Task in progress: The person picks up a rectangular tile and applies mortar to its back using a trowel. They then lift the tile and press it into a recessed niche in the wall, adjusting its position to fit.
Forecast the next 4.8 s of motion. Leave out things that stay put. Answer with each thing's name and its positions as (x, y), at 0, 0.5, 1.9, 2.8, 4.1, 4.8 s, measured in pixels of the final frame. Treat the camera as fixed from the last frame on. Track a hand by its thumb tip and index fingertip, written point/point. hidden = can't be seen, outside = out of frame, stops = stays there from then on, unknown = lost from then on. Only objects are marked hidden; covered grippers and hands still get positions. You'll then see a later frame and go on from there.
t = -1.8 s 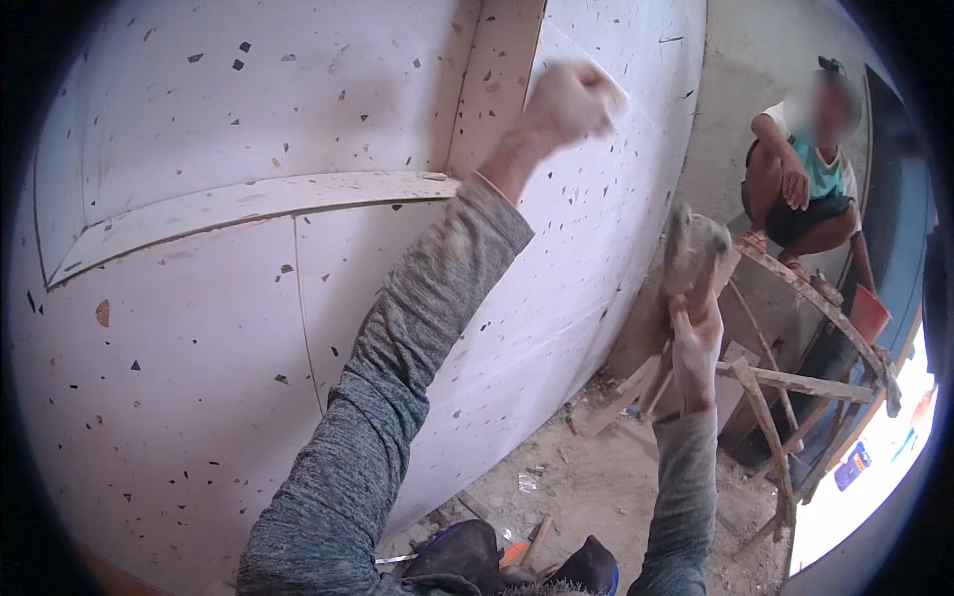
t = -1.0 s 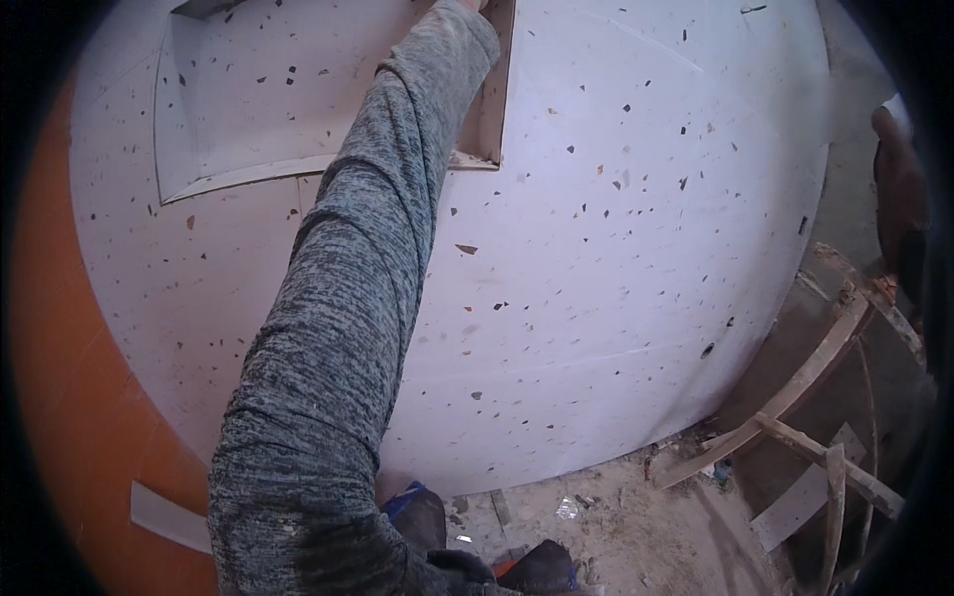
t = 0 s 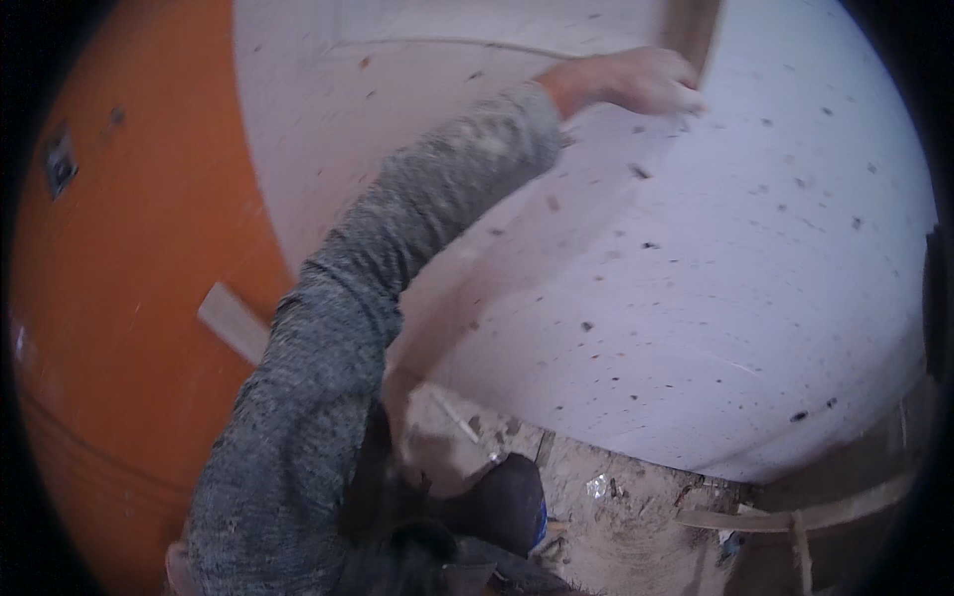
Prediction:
long rectangular speckled tile: (238, 326) (238, 326) (245, 258) outside outside outside
left hand: (699, 111)/(685, 106) (382, 339)/(377, 328) (235, 276)/(232, 266) outside outside outside
right hand: (558, 532)/(566, 532) (576, 533)/(584, 531) (345, 389)/(362, 339) (625, 129)/(611, 79) outside outside

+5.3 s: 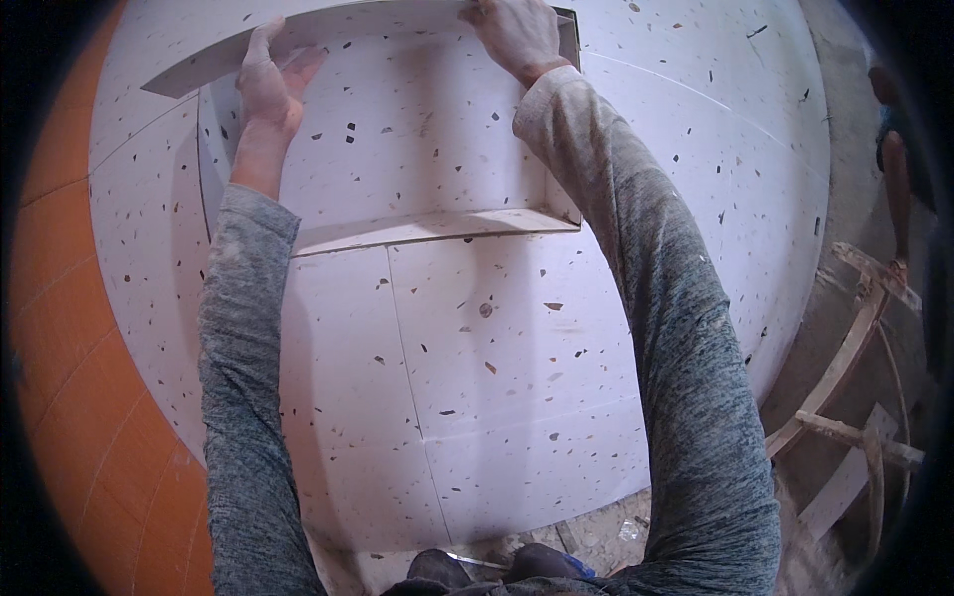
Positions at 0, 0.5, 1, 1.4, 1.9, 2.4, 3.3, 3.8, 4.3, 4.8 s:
long rectangular speckled tile: (358, 21) (366, 20) (369, 20) (369, 20) (358, 31) (366, 29) (379, 34) (370, 58) (386, 68) (389, 62)
left hand: (279, 22)/(280, 23) (289, 23)/(287, 24) (292, 22)/(289, 27) (301, 22)/(300, 23) (307, 20)/(311, 26) (301, 19)/(303, 24) (280, 25)/(295, 19) (292, 37)/(304, 34) (308, 32)/(325, 30) (319, 36)/(336, 34)
right hand: (471, 6)/(477, 6) (475, 4)/(478, 0) (479, 3)/outside (484, 2)/outside (493, 5)/outside (494, 1)/outside (492, 26)/(491, 13) (503, 73)/(503, 67) (504, 91)/(505, 81) (495, 75)/(496, 68)

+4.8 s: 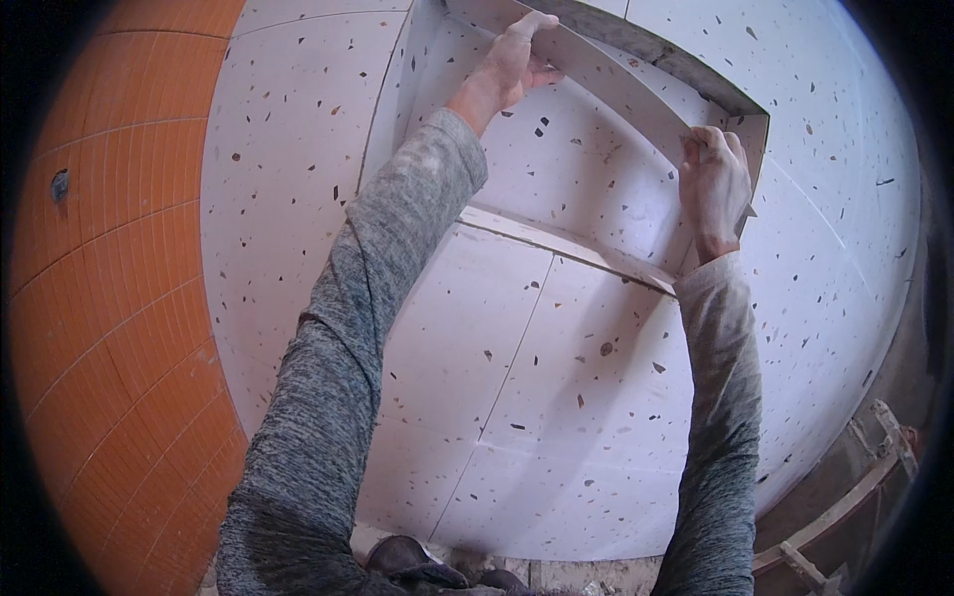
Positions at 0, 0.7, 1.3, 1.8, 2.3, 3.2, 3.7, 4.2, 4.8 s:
long rectangular speckled tile: (608, 80) (610, 68) (609, 54) (614, 47) (615, 38) stops
left hand: (555, 21)/(559, 26) (531, 15)/(549, 12) (544, 6)/(557, 8) (565, 37)/(562, 8) outside outside outside (551, 1)/outside (554, 4)/(555, 3)
right hand: (695, 141)/(697, 135) (694, 116)/(697, 108) (694, 97)/(695, 92) (702, 69)/(701, 67) (696, 63)/(712, 66) (704, 76)/(724, 91) (699, 68)/(724, 94) (707, 72)/(725, 97) (712, 75)/(728, 97)

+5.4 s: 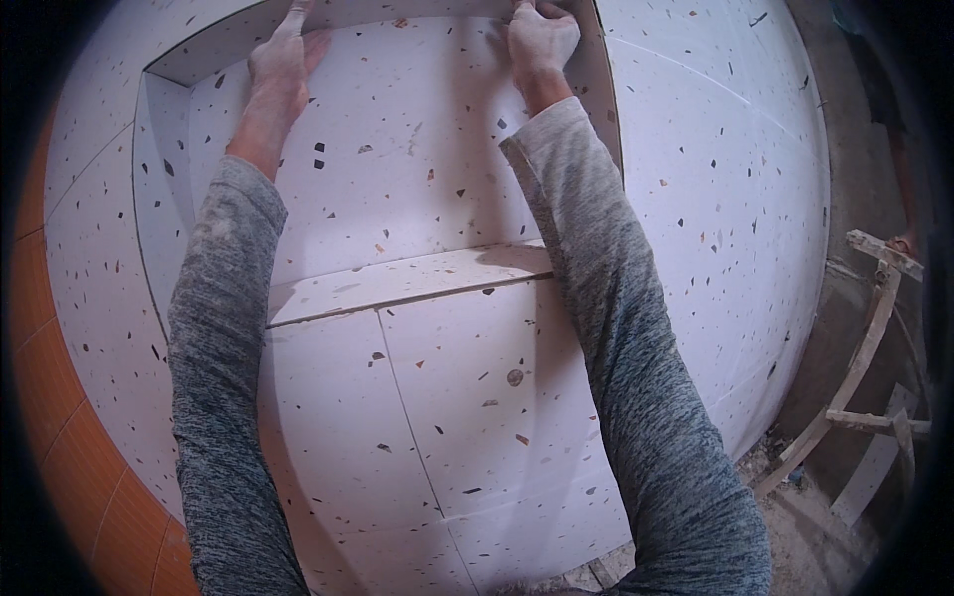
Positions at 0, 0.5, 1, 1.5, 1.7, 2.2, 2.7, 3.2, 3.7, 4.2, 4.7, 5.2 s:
left hand: (308, 8)/(284, 25) (312, 4)/(297, 20) (300, 5)/(288, 28) (292, 9)/(277, 26) (290, 11)/(277, 33) (290, 14)/(270, 33) (281, 17)/(272, 38) (303, 55)/(266, 33) (266, 12)/(272, 24) (272, 8)/(267, 29) (266, 10)/(264, 22) (267, 21)/(247, 29)
right hand: outside/(529, 8) outside/(509, 3) outside/(519, 8) outside/(514, 6) outside/(514, 13) (524, 6)/(520, 23) outside/(535, 7) outside/(546, 7) outside/(538, 8) outside/(534, 2) outside outside

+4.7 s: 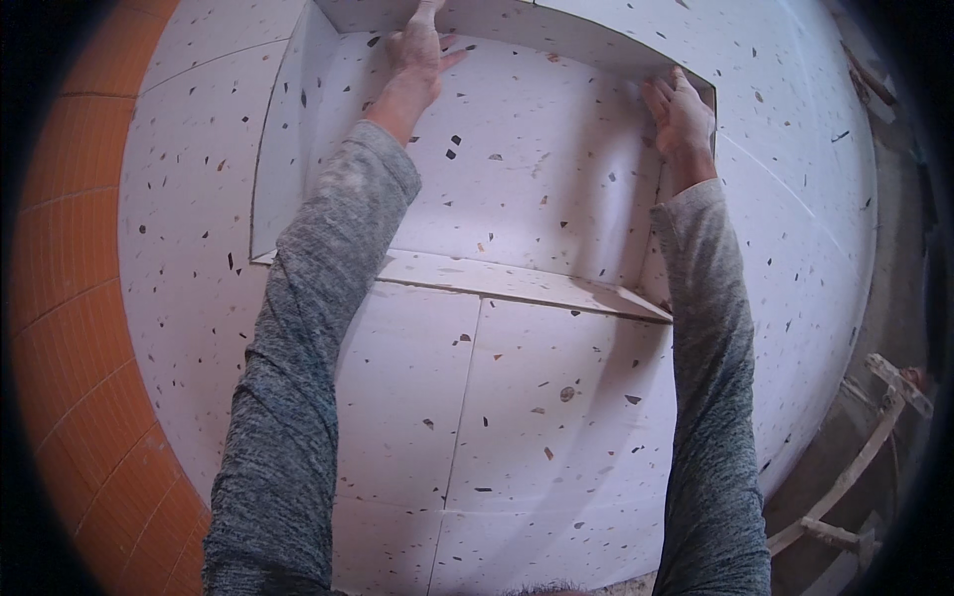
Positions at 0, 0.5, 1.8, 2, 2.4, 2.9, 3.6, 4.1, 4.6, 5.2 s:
left hand: outside/(428, 2) (438, 4)/(410, 2) outside/(405, 1) outside/(407, 1) outside/(409, 2) outside/(407, 2) outside/(410, 2) outside/(410, 6) outside/(404, 6) outside/(397, 3)
right hand: (676, 70)/(671, 73) (677, 70)/(675, 74) (670, 68)/(665, 78) (670, 70)/(662, 77) (676, 67)/(665, 72) (684, 70)/(679, 78) (694, 80)/(685, 83) (677, 78)/(669, 81) (669, 69)/(668, 77) (639, 59)/(651, 72)

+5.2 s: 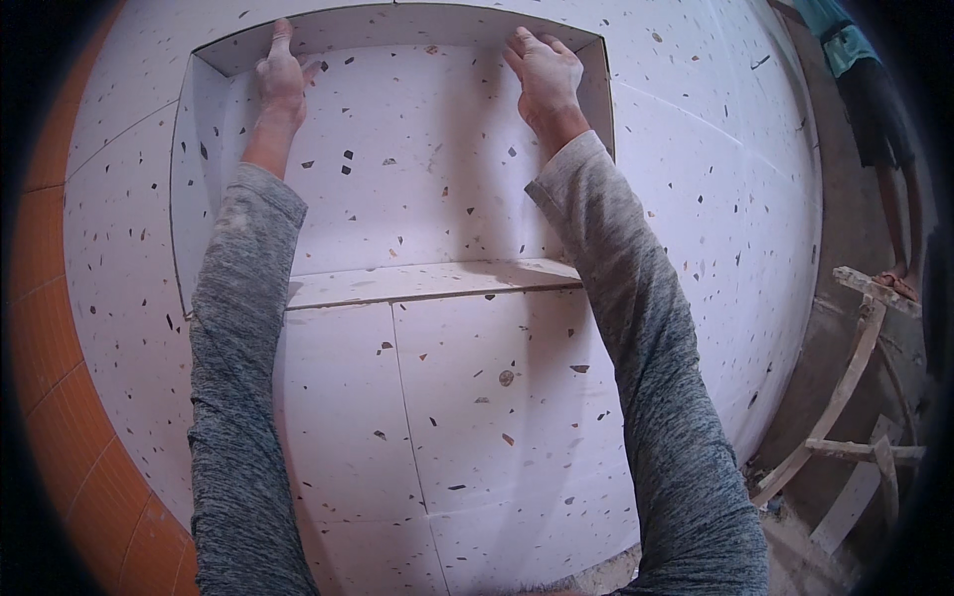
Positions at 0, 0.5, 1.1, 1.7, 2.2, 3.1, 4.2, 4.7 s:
long rectangular speckled tile: (400, 25) (407, 31) (404, 41) (437, 52) (462, 69) outside hidden hidden
left hand: (280, 21)/(281, 33) (279, 26)/(276, 31) (286, 19)/(281, 33) (265, 25)/(287, 29) (278, 29)/(314, 38) outside unknown
right hand: (522, 29)/(541, 40) (545, 44)/(544, 52) (578, 39)/(562, 59) (607, 56)/(589, 66) (687, 123)/(654, 123) (599, 574)/(548, 557) outside unknown

